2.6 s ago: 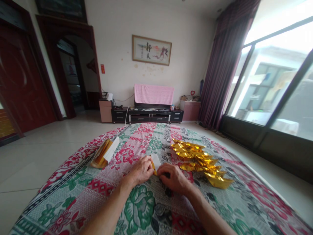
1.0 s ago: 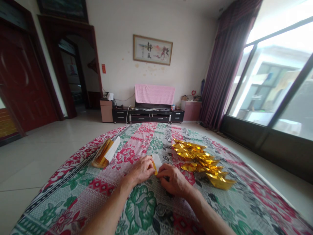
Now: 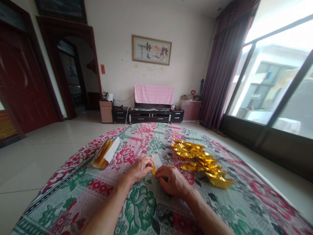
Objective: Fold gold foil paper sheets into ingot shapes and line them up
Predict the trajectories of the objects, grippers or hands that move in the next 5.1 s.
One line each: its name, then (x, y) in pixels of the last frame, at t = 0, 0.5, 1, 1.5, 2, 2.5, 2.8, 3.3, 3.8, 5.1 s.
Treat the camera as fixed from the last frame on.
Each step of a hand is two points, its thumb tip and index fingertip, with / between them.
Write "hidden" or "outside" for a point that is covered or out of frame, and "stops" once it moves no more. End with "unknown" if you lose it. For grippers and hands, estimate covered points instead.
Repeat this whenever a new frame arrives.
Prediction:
right hand: (163, 179)/(155, 182) (163, 180)/(155, 182) (163, 179)/(155, 181) (160, 179)/(151, 178) (165, 178)/(158, 179) (164, 179)/(158, 174) (160, 182)/(154, 177) (160, 182)/(155, 179) (154, 178)/(151, 176) (156, 171)/(155, 175)

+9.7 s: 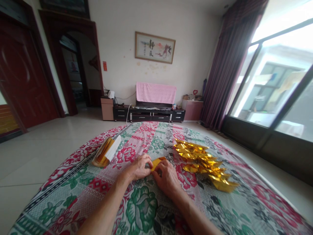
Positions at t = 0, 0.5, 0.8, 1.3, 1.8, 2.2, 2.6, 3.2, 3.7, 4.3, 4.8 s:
left hand: (149, 170)/(152, 168) (149, 170)/(152, 169) (148, 170)/(152, 169) (151, 171)/(152, 168) (151, 173)/(153, 169) (151, 169)/(153, 166) (153, 165)/(154, 166) (152, 163)/(155, 160) (152, 168)/(159, 165) (155, 167)/(158, 169) (156, 170)/(160, 170)
right hand: (155, 171)/(156, 173) (160, 171)/(155, 175) (158, 170)/(155, 174) (159, 172)/(155, 173) (161, 171)/(156, 174) (162, 172)/(157, 173) (161, 174)/(155, 173) (167, 170)/(163, 162) (165, 176)/(160, 168) (169, 173)/(162, 168) (165, 167)/(162, 170)

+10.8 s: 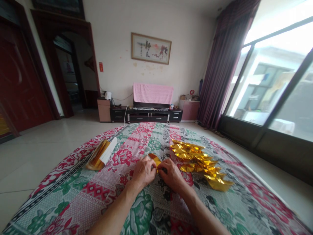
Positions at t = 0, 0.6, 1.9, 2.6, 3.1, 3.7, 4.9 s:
left hand: (154, 168)/(155, 169) (152, 167)/(155, 169) (150, 168)/(154, 168) (144, 163)/(149, 163) (144, 164)/(149, 166) (145, 166)/(151, 167) (148, 161)/(151, 159)
right hand: (161, 170)/(157, 170) (161, 171)/(157, 170) (161, 170)/(157, 170) (164, 168)/(160, 169) (162, 173)/(159, 172) (163, 172)/(160, 172) (163, 164)/(161, 165)

